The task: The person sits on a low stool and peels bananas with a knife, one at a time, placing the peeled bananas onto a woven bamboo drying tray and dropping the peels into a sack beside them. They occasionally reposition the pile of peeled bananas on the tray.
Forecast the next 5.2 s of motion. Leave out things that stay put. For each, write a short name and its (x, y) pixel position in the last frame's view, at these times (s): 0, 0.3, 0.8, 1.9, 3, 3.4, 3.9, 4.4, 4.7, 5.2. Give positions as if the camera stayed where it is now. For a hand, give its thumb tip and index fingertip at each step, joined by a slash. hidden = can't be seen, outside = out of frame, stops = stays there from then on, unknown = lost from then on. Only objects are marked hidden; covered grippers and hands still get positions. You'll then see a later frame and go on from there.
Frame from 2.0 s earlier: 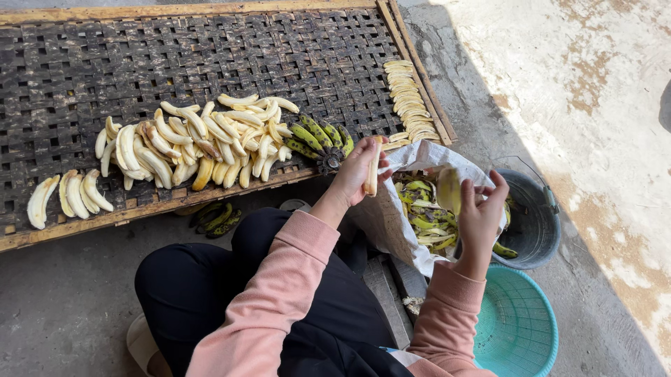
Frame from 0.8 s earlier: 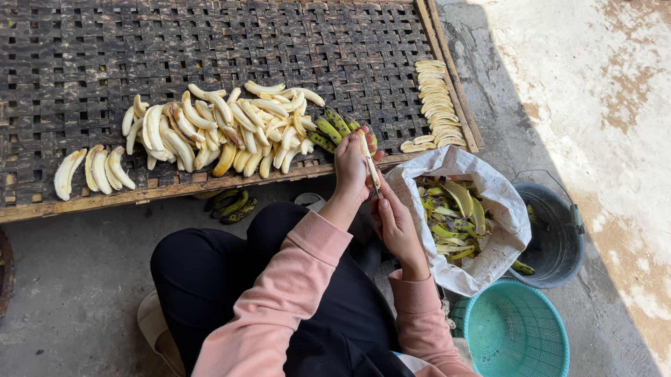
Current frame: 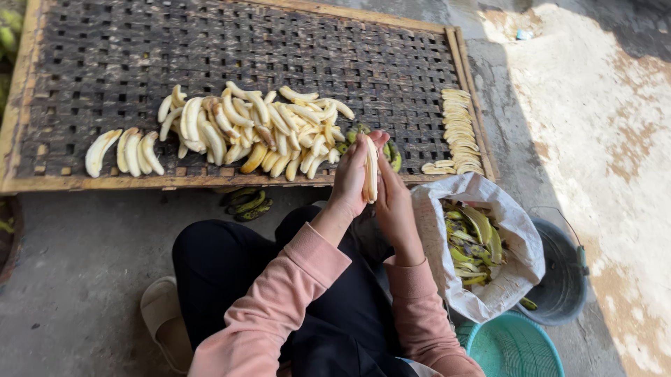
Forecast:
kitchen knife: (373, 135) (365, 112) (413, 208) (409, 217) (456, 206) (473, 234) (424, 219) (414, 206) (476, 204) (474, 216)
peeled banana: (370, 170) (278, 145) hidden (115, 153) stops
small banana: (394, 155) (394, 155) (394, 155) (387, 137) (434, 167) (413, 157) (423, 186) (423, 187) (421, 186) (418, 171)
left hand: (366, 141)/(379, 137) (295, 126)/(292, 117) (151, 120)/(132, 97) (400, 144)/(396, 145) (428, 172)/(434, 155) (405, 147)/(420, 141) (419, 163)/(432, 183) (421, 169)/(431, 186) (418, 162)/(432, 180) (412, 158)/(425, 159)
right hand: (375, 177)/(382, 149) (371, 133)/(386, 104) (437, 162)/(429, 167) (415, 181)/(434, 161) (480, 188)/(456, 186) (483, 216)/(487, 216) (428, 234)/(433, 193) (422, 223)/(421, 195) (484, 203)/(476, 185) (486, 205)/(491, 194)

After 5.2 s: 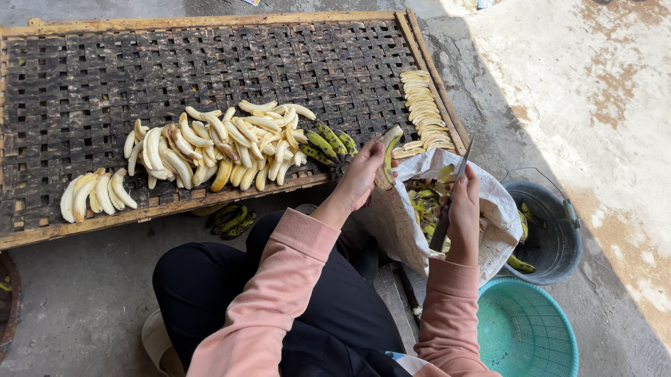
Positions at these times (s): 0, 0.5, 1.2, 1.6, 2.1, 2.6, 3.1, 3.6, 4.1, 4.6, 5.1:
kitchen knife: (454, 191) (429, 159) (473, 192) (443, 157) (444, 161) (442, 167) (504, 202) (432, 178) (448, 168) (519, 176) (476, 197)
small banana: (387, 157) (395, 156) (383, 155) (401, 167) (404, 169) (410, 166) (413, 155) (411, 160) (419, 172) (438, 173) (440, 178)
left hand: (379, 145)/(393, 144) (401, 160)/(399, 150) (377, 144)/(381, 138) (399, 155)/(406, 152) (400, 157)/(404, 151) (412, 156)/(417, 149) (383, 138)/(388, 141) (390, 143)/(391, 149) (413, 150)/(424, 152) (425, 178)/(433, 169) (428, 189)/(437, 168)
right hand: (463, 177)/(466, 166) (410, 152)/(411, 147) (454, 186)/(460, 176) (419, 151)/(419, 149) (425, 151)/(422, 150) (424, 156)/(420, 156) (485, 187)/(494, 188) (423, 176)/(433, 167) (440, 165)/(442, 163) (505, 175)/(503, 178) (466, 190)/(462, 184)

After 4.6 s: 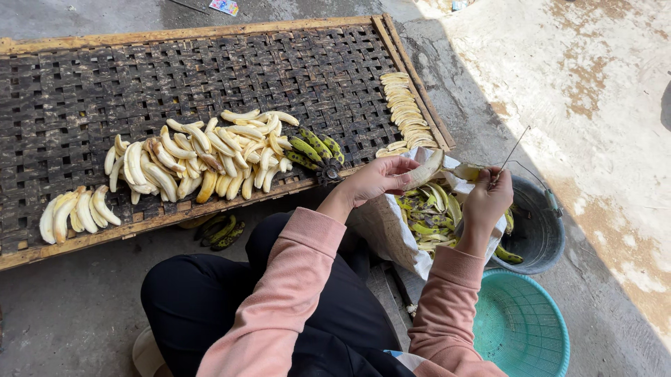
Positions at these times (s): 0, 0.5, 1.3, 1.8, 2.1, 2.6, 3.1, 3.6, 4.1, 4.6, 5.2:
kitchen knife: (501, 170) (461, 193) (503, 203) (358, 185) (334, 184) (336, 183) (300, 176) (350, 156) (387, 141) (371, 158) (370, 135)
small banana: (423, 172) (426, 176) (464, 190) (331, 152) (315, 150) (315, 153) (303, 185) (232, 186) (67, 201) (58, 212) (58, 212)
small banana: (331, 148) (331, 148) (331, 148) (331, 148) (331, 148) (331, 148) (331, 148) (331, 148) (331, 148) (331, 148) (350, 133)
left hand: (410, 177)/(418, 168) (414, 187)/(422, 166) (424, 171)/(428, 166) (307, 129)/(328, 121) (291, 126)/(311, 118) (289, 127)/(310, 124) (280, 153)/(303, 153) (250, 157)/(254, 146) (79, 195)/(69, 187) (119, 164)/(95, 147) (323, 104)/(315, 88)
right hand: (487, 169)/(486, 173) (451, 186)/(447, 180) (474, 186)/(477, 184) (361, 196)/(364, 162) (345, 203)/(341, 171) (345, 201)/(340, 169) (326, 200)/(318, 168) (273, 181)/(258, 142) (385, 120)/(382, 121) (349, 155)/(361, 167) (351, 141)/(363, 137)

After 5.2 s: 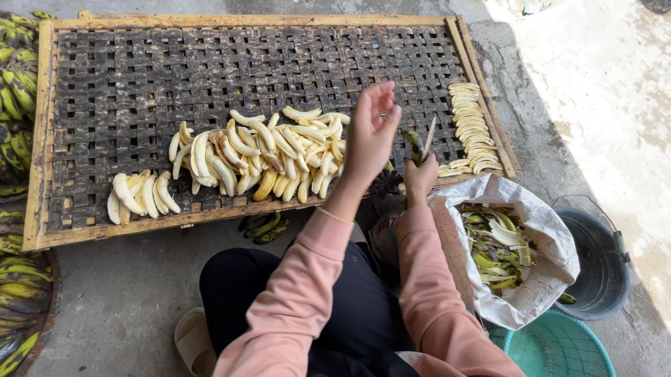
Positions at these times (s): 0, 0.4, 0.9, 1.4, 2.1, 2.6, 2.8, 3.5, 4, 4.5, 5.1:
kitchen knife: (428, 147) (448, 185) (459, 188) (479, 195) (501, 247) (437, 203) (437, 201) (530, 199) (504, 210) (509, 204) (519, 228)
small banana: (414, 147) (426, 162) (476, 180) (482, 194) (421, 145) (432, 155) (430, 162) (448, 224) (480, 198) (481, 196) (436, 176)
left hand: (394, 115)/(387, 97) (430, 157)/(425, 135) (449, 176)/(455, 157) (455, 185)/(472, 170) (410, 141)/(402, 121) (421, 151)/(410, 126) (421, 154)/(416, 131) (451, 201)/(459, 211) (464, 198)/(466, 191) (468, 193)/(475, 193) (420, 153)/(429, 158)
right hand: (406, 151)/(419, 148) (430, 181)/(434, 176) (458, 201)/(488, 176) (492, 195)/(476, 186) (524, 231)/(511, 232) (440, 222)/(458, 189) (437, 219)/(448, 190) (533, 208)/(536, 184) (481, 203)/(492, 190) (505, 188)/(492, 194) (503, 217)/(511, 214)

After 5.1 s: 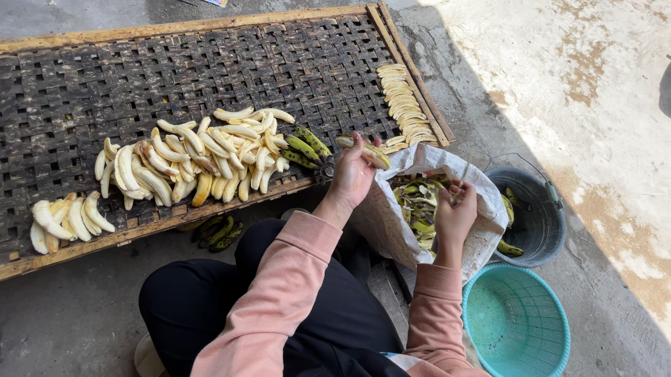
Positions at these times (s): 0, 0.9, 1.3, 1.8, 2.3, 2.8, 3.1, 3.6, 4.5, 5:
kitchen knife: (459, 192) (462, 172) (424, 172) (443, 175) (380, 190) (346, 178) (346, 177) (353, 170) (364, 160) (342, 148)
small banana: (364, 152) (379, 144) (400, 158) (403, 186) (357, 163) (333, 151) (333, 149) (335, 163) (97, 208) (64, 206)
left hand: (355, 134)/(365, 139) (389, 153)/(388, 140) (402, 163)/(404, 146) (400, 167)/(414, 172) (337, 124)/(344, 120) (308, 114)/(320, 110) (313, 121)/(328, 119) (321, 137)/(334, 132) (91, 184)/(85, 183) (137, 140)/(114, 126)
right hand: (444, 184)/(451, 180) (446, 172)/(449, 166) (405, 175)/(406, 165) (429, 172)/(427, 158) (378, 178)/(380, 155) (352, 189)/(351, 157) (351, 181)/(346, 151) (343, 170)/(344, 135) (344, 119)/(351, 122) (332, 162)/(351, 151)

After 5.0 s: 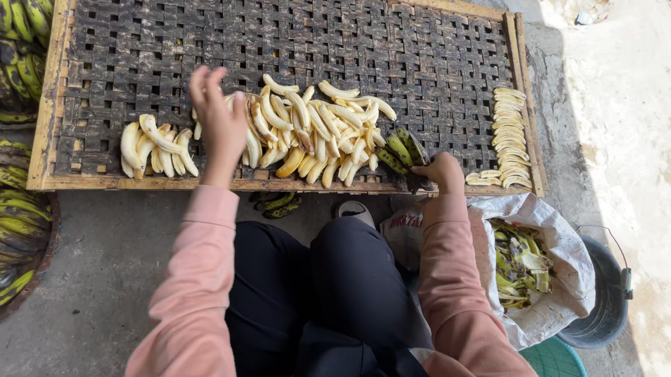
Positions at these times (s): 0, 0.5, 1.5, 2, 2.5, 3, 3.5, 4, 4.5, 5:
kitchen knife: (421, 157) (433, 160) (468, 168) (497, 232) (520, 283) (507, 205) (517, 211) (526, 226) (511, 281) (521, 213)
small banana: (411, 147) (426, 154) (479, 178) (532, 224) (482, 183) (518, 220) (515, 229) (527, 241) (498, 201) (522, 221)
left hand: (238, 89)/(221, 68) (469, 105)/(471, 78) (450, 160)/(454, 140) (473, 183)/(496, 175) (452, 156)/(449, 136) (472, 190)/(480, 188) (478, 194)/(475, 193) (479, 195)/(479, 194) (466, 179)/(475, 171) (481, 195)/(487, 179)
right hand: (406, 168)/(428, 163) (395, 147)/(404, 129) (470, 191)/(498, 164) (509, 197)/(501, 188) (555, 271)/(535, 261) (495, 205)/(499, 205) (510, 207)/(501, 211) (517, 212)/(505, 212) (539, 235)/(537, 239) (504, 210)/(511, 208)

